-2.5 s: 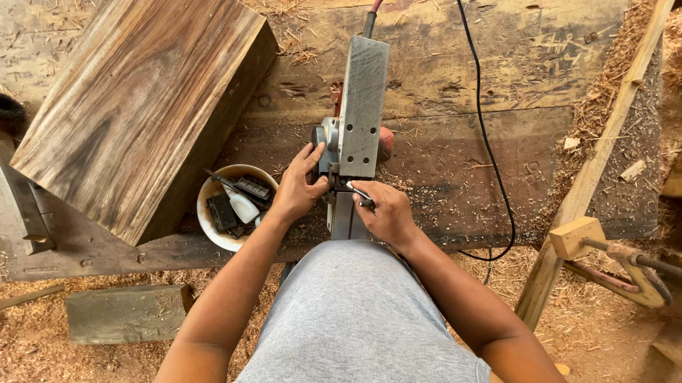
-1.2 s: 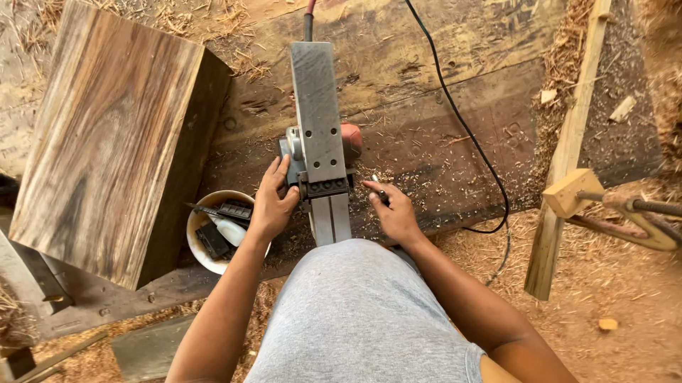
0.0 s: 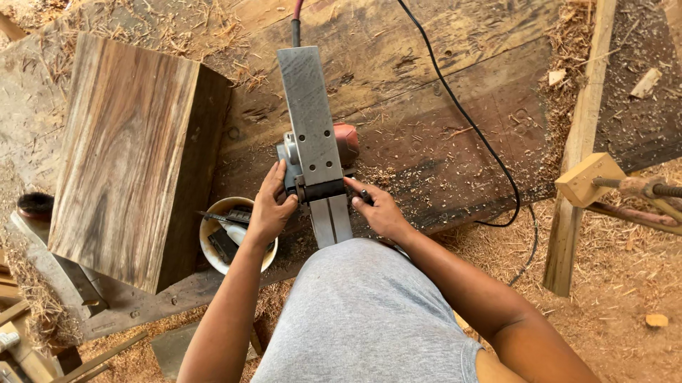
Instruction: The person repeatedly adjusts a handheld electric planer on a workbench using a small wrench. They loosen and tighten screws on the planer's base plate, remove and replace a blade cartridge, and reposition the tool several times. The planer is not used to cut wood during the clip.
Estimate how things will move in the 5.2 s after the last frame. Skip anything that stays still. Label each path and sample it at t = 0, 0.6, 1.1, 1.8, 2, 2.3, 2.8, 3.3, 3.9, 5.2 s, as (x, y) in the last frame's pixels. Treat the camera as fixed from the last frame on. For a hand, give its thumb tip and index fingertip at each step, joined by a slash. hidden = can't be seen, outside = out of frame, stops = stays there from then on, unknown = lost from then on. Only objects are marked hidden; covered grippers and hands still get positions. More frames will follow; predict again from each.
small black-handled socket wrench: (364, 196) (330, 197) (321, 204) (347, 197) (331, 199) (315, 202) (318, 203) (321, 204) (324, 201) (338, 185)
left hand: (294, 196)/(282, 160) (296, 193)/(283, 158) (310, 191)/(296, 154) (312, 195)/(307, 171) (309, 195)/(306, 169) (311, 195)/(307, 169) (311, 197)/(307, 172) (311, 199)/(306, 177) (311, 197)/(302, 173) (308, 192)/(302, 174)
right hand: (354, 200)/(346, 179) (326, 198)/(324, 193) (317, 199)/(318, 198) (335, 191)/(342, 186) (324, 200)/(326, 187) (313, 201)/(306, 195) (318, 199)/(315, 204) (321, 204)/(317, 195) (320, 200)/(321, 191) (333, 196)/(337, 183)

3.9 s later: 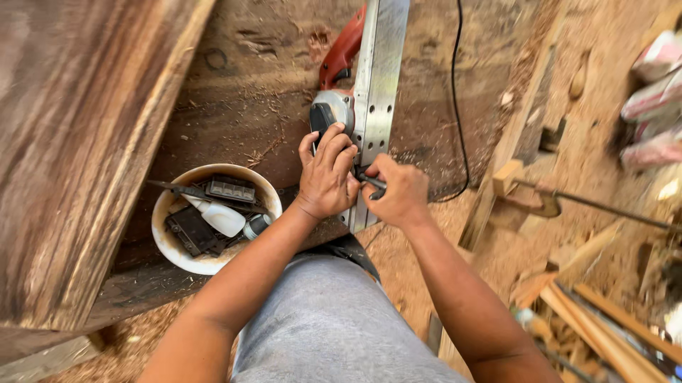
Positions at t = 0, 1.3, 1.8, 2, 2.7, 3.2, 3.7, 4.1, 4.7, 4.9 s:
small black-handled socket wrench: (375, 186) (379, 170) (390, 189) (394, 194) (392, 196) (379, 199) (376, 194) (376, 188) (381, 201) (379, 203)
right hand: (368, 184)/(372, 174) (370, 181)/(376, 168) (381, 186)/(387, 182) (384, 184)/(386, 185) (387, 181)/(383, 190) (376, 185)/(377, 182) (371, 186)/(374, 180) (374, 184)/(379, 181) (372, 185)/(375, 189) (374, 179)/(376, 188)

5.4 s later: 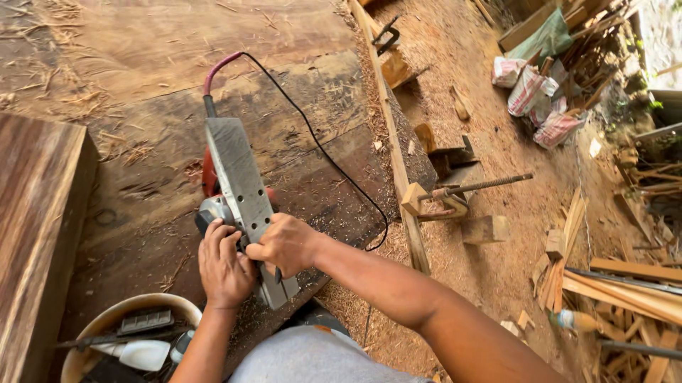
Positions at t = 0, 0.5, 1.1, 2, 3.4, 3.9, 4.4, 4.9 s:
red and silver electric planer: (249, 202) (238, 207) (241, 209) (243, 212) (242, 208) (239, 217) (242, 222) (231, 228)
small black-handled socket wrench: (276, 272) (264, 282) (281, 258) (269, 262) (312, 215) (314, 261) (312, 261) (311, 269)
left hand: (243, 249)/(238, 233) (234, 260)/(226, 242) (229, 263)/(226, 241) (230, 262)/(227, 243) (227, 272)/(227, 244) (214, 272)/(220, 243) (219, 286)/(214, 245) (218, 288)/(205, 260)
right hand: (271, 260)/(264, 254) (256, 270)/(258, 263) (276, 258)/(278, 251) (271, 261)/(270, 252) (301, 214)/(302, 215) (308, 267)/(302, 260) (309, 265)/(301, 258) (308, 274)/(301, 267)

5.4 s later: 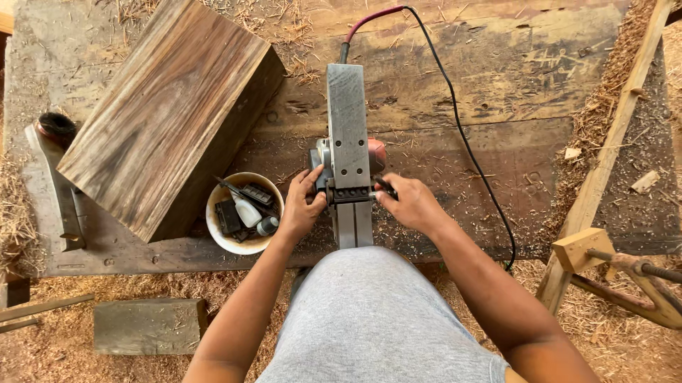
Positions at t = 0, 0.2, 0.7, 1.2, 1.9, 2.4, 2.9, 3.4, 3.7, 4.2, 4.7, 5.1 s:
red and silver electric planer: (348, 150) (344, 148) (345, 147) (351, 148) (357, 149) (358, 145) (358, 138) (356, 140) (360, 141) (364, 145) (366, 141) (362, 140)
small black-handled socket wrench: (384, 188) (369, 170) (356, 173) (359, 173) (366, 173) (369, 173) (357, 162) (359, 171) (357, 172) (360, 168) stops
left hand: (323, 193)/(320, 165) (320, 195)/(316, 165) (323, 193)/(318, 165) (328, 192)/(333, 168) (331, 193)/(337, 170) (337, 192)/(340, 169) (339, 186)/(340, 163) (341, 186)/(341, 164) (342, 189)/(346, 166) (345, 194)/(347, 172) (348, 191)/(349, 167) (347, 188)/(349, 167)
right hand: (377, 192)/(382, 186) (366, 175)/(377, 174) (363, 184)/(368, 177) (359, 175)/(372, 173) (363, 173)/(376, 173) (373, 182)/(371, 173) (362, 176)/(368, 166) (362, 176)/(367, 166) (353, 173)/(370, 170) (358, 176)/(375, 172) (371, 177)/(363, 169) (359, 177)/(366, 171)

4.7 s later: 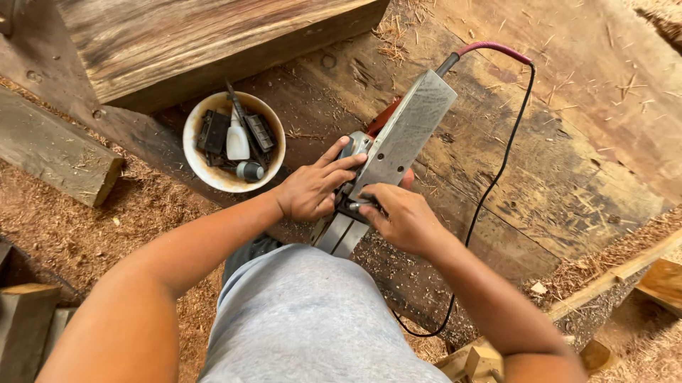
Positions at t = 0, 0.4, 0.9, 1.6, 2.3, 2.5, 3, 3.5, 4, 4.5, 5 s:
small black-handled socket wrench: (362, 200) (363, 191) (359, 185) (352, 189) (365, 206) (408, 230) (395, 232) (389, 230) (377, 229) (387, 231) (387, 232)
left hand: (331, 199)/(350, 178) (332, 194)/(349, 177) (333, 192)/(347, 173) (329, 193)/(348, 179) (323, 194)/(343, 177) (328, 192)/(349, 164) (326, 187)/(348, 154) stops
right hand: (363, 214)/(362, 199) (352, 201)/(363, 198) (351, 199)/(358, 195) (348, 193)/(363, 198) (373, 214)/(368, 204) (405, 226)/(402, 214) (392, 229)/(393, 214) (383, 229)/(384, 214) (375, 229)/(377, 212) (380, 229)/(382, 212) (382, 232)/(388, 220)

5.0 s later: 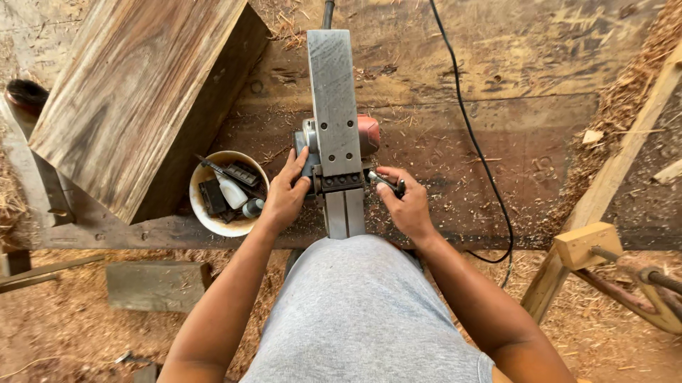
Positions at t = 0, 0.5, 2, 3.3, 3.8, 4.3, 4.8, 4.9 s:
small black-handled socket wrench: (387, 183) (384, 189) (376, 190) (358, 191) (386, 181) (382, 184) stops
left hand: (307, 182)/(305, 148) (310, 184)/(305, 149) (310, 185)/(305, 149) (336, 188)/(302, 150) stops
right hand: (382, 185)/(381, 172) (380, 191)/(378, 176) (373, 192)/(372, 178) (353, 187)/(351, 177) (379, 182)/(373, 173) (373, 185)/(366, 175) stops

